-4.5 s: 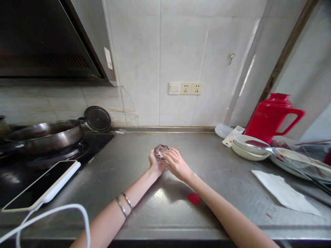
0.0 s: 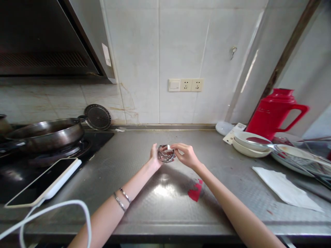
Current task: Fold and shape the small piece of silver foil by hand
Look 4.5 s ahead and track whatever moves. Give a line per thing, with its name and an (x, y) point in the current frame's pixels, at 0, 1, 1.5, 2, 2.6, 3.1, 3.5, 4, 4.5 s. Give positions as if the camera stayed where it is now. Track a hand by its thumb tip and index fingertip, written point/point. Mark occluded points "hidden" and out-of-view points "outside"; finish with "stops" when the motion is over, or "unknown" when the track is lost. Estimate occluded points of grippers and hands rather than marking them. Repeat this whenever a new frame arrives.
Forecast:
small faceted glass dish: hidden (166, 153) (167, 156) (169, 157) (174, 150) (170, 149) (169, 148) (168, 152) (169, 153)
small folded white wipe: (169, 147) (176, 142) (176, 153) (177, 151) (183, 142) (178, 142) (178, 140) (171, 142) (167, 148)
right hand: (177, 150)/(170, 150) (180, 142)/(177, 137) (173, 150)/(173, 156) (172, 152)/(172, 155) (177, 145)/(181, 149) (175, 143)/(175, 148) (180, 139)/(177, 139) (173, 143)/(169, 142) (176, 151)/(167, 148)

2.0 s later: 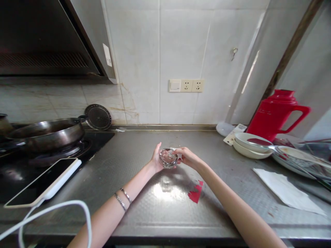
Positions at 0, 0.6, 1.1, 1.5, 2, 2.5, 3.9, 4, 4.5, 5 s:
small faceted glass dish: (169, 158) (175, 150) (170, 150) (169, 149) (168, 153) stops
small folded white wipe: (177, 152) (183, 143) (178, 143) (178, 141) (171, 143) (167, 148) (169, 148) stops
left hand: (162, 142)/(174, 152) (176, 156)/(168, 141) (176, 158)/(166, 142) (175, 159)/(168, 142) (174, 163)/(169, 146) (174, 165)/(170, 147) (174, 165)/(171, 149) stops
right hand: (172, 153)/(172, 156) (177, 146)/(181, 150) (175, 143)/(175, 149) (180, 140)/(177, 140) (174, 144)/(169, 143) (176, 152)/(167, 149) stops

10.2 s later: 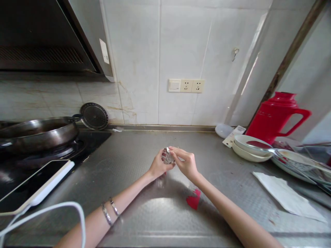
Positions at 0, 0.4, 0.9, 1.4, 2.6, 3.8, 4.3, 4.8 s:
left hand: (175, 164)/(170, 152) (176, 166)/(171, 152) (176, 165)/(171, 152) (174, 159)/(171, 152) (174, 159)/(169, 151) (170, 163)/(167, 145) (173, 166)/(166, 146) (172, 169)/(169, 149)
right hand: (172, 154)/(166, 152) (168, 161)/(163, 157) (170, 160)/(164, 159) (172, 156)/(168, 155) (173, 156)/(167, 155) (166, 162)/(169, 146) (169, 156)/(167, 147) (170, 160)/(162, 155)

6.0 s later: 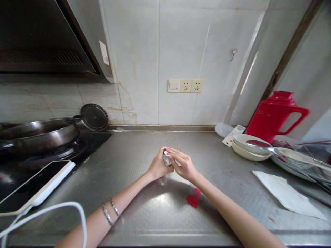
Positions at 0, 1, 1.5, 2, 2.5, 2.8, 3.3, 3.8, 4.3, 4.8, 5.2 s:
small folded white wipe: (165, 153) (168, 151) (169, 150) (167, 152) (167, 153) (164, 159) (172, 148) (171, 148) (169, 149) (172, 146) (174, 145)
left hand: (175, 168)/(170, 150) (176, 167)/(168, 149) (177, 166)/(169, 150) (176, 167)/(169, 151) (175, 167)/(169, 151) (175, 165)/(169, 152) (177, 164)/(171, 153) (177, 163)/(171, 153) (177, 163)/(171, 151) (174, 157)/(171, 152) (171, 157)/(166, 145)
right hand: (171, 159)/(164, 154) (172, 161)/(165, 156) (173, 156)/(168, 152) (172, 157)/(166, 153) (172, 158)/(165, 154) (168, 165)/(161, 159) (175, 152)/(169, 150) (176, 153)/(170, 150) (175, 155)/(169, 151) (171, 164)/(167, 146) (167, 161)/(169, 145)

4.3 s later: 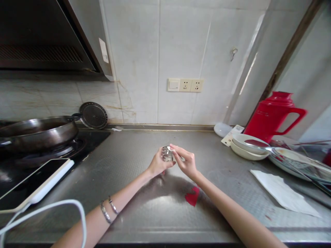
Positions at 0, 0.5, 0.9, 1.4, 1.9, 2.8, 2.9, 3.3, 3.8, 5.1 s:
small folded white wipe: (169, 148) (171, 145) (174, 144) (171, 146) (173, 148) (165, 153) (166, 150) (166, 151) (167, 149) (162, 157)
left hand: (176, 162)/(170, 150) (174, 156)/(170, 151) (170, 156)/(166, 144) (172, 164)/(165, 146) (174, 168)/(169, 148) (177, 167)/(170, 149) (176, 167)/(169, 149) (177, 166)/(168, 148) (177, 165)/(167, 148) unknown
right hand: (174, 153)/(168, 150) (170, 163)/(166, 145) (166, 160)/(168, 144) (167, 156)/(166, 147) (174, 148)/(170, 151) (170, 159)/(163, 153) (171, 157)/(164, 151) (172, 158)/(165, 151) (172, 157)/(165, 150) (168, 163)/(160, 159)

